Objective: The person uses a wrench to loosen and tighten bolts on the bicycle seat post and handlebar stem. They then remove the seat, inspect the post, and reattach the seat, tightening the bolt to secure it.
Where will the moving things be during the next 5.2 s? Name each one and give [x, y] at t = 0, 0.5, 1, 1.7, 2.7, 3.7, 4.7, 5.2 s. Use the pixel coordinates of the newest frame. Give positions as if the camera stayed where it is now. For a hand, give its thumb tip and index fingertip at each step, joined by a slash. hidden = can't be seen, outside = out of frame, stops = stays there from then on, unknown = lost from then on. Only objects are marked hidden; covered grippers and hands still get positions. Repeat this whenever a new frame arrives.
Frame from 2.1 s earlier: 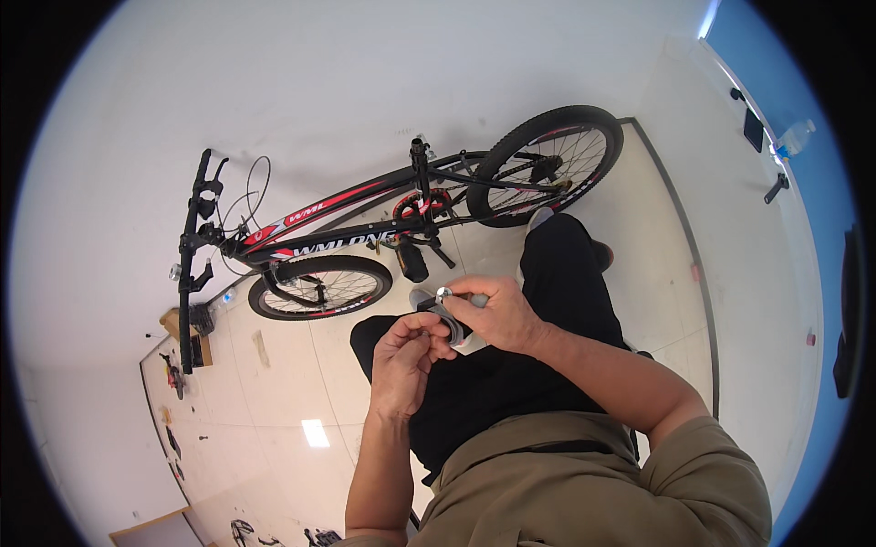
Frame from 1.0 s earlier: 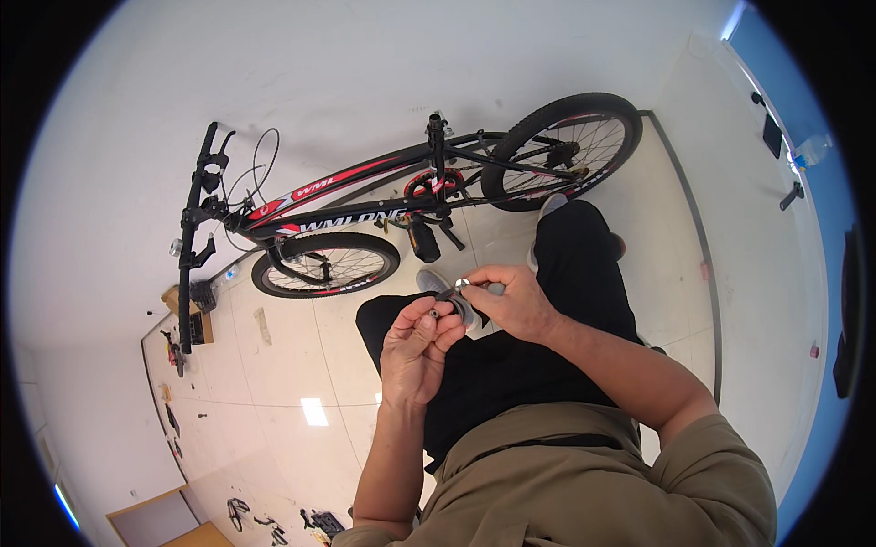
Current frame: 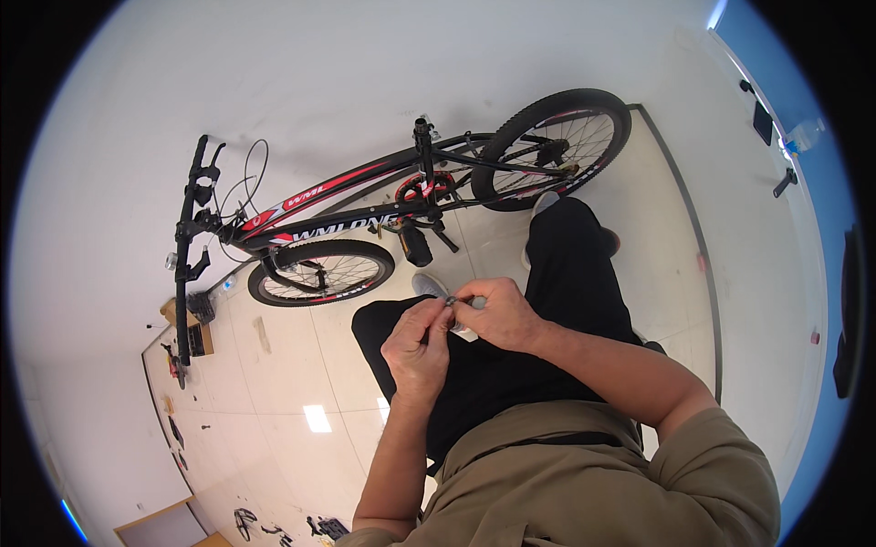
black and red bicycle fender: [445, 314] [451, 321] [456, 321] [463, 311] [451, 318] [453, 317] [464, 317] [464, 316]
small silver bolt with nut: [449, 302] [447, 293] [451, 291] [455, 283] [446, 292] stops
left hand: [444, 312]/[440, 302] [441, 300]/[438, 292] [446, 296]/[444, 286] [450, 291]/[449, 279] [451, 299]/[443, 289] [449, 301]/[447, 287] [449, 301]/[441, 267] [451, 303]/[444, 285]
right hand: [456, 308]/[456, 302] [452, 301]/[454, 301] [453, 299]/[455, 299] [461, 288]/[460, 288] [455, 298]/[458, 298] stops

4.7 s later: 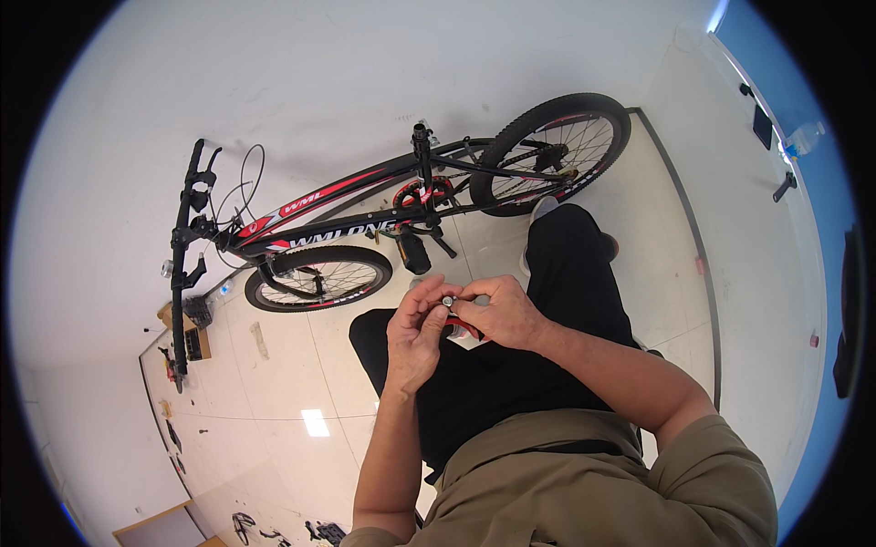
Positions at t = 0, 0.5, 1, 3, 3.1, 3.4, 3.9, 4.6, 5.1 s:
black and red bicycle fender: [463, 325] [463, 325] hidden hidden hidden [430, 317] [460, 246] [428, 234] [486, 204]
gray-handled screwdriver: [480, 299] [482, 299] [482, 301] [481, 304] [482, 304] [482, 305] [475, 339] [488, 299] [494, 339]
small silver bolt with nut: [448, 301] [448, 301] [447, 304] [444, 310] [444, 309] [445, 307] [440, 321] [416, 312] [446, 315]
left hand: [448, 310]/[440, 276] [450, 312]/[443, 294] [449, 312]/[445, 290] [452, 317]/[448, 295] [451, 318]/[447, 294] [448, 322]/[433, 290] [434, 334]/[448, 337] [412, 321]/[423, 317] [442, 325]/[452, 319]

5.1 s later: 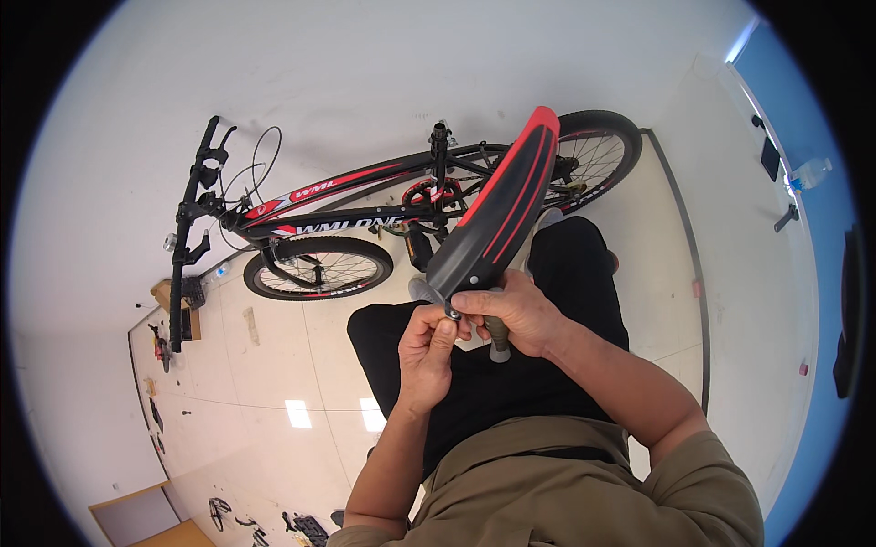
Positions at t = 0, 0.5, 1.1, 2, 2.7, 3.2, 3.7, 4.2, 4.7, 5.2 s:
black and red bicycle fender: [501, 208] [472, 191] [482, 199] [510, 251] [479, 277] [544, 261] [508, 220] [508, 218] [525, 229] [529, 230]
gray-handled screwdriver: [498, 341] [494, 339] [490, 339] [495, 346] [493, 372] [484, 356] [494, 353] stops
left hand: [447, 323]/[457, 318] [444, 325]/[448, 321] [428, 316]/[439, 324] [451, 305]/[452, 301] [453, 330]/[442, 330] [451, 332]/[441, 325] [452, 331]/[450, 319] [454, 333]/[452, 319] [447, 347]/[437, 319] [467, 356]/[448, 321]
right hand: [457, 301]/[461, 302] [458, 311]/[454, 293] [453, 300]/[455, 283] [464, 289]/[461, 309] [451, 313]/[458, 333] [454, 312]/[453, 316] [461, 308]/[459, 317] [463, 308]/[461, 317] [465, 304]/[464, 311] [465, 302]/[465, 310]

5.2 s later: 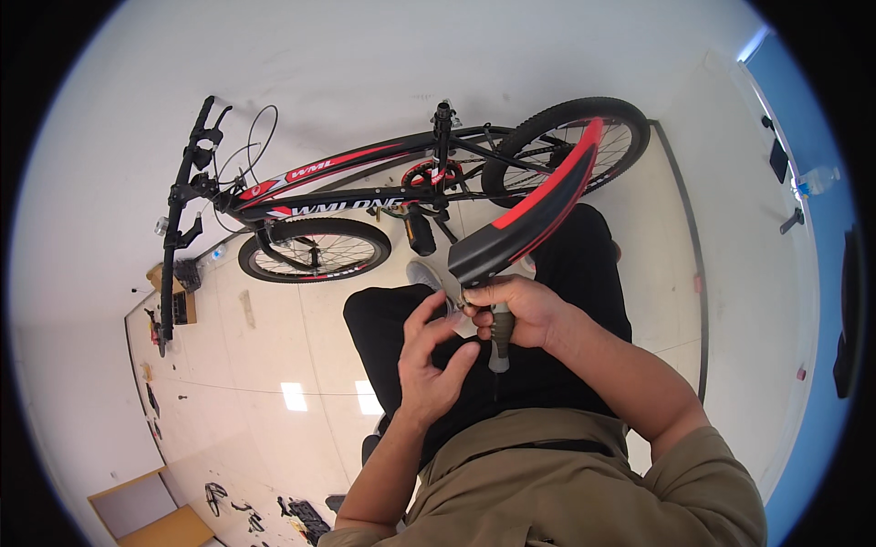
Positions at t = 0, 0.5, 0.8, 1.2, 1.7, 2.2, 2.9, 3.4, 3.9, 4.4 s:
black and red bicycle fender: [537, 216] [539, 223] [537, 221] [536, 226] [515, 232] [500, 229] [507, 236] [515, 239] [512, 243] [503, 247]
left hand: [469, 345]/[450, 308] [455, 332]/[450, 309] [457, 340]/[452, 312] [456, 322]/[449, 304] [455, 323]/[453, 310] [457, 328]/[453, 314] [450, 347]/[452, 320] [445, 354]/[451, 333] [460, 348]/[452, 319] [453, 330]/[447, 316]
right hand: [469, 289]/[468, 297] [469, 290]/[468, 300] [468, 290]/[467, 300] [466, 294]/[464, 303] [465, 298]/[463, 306] [462, 302]/[462, 312] stops

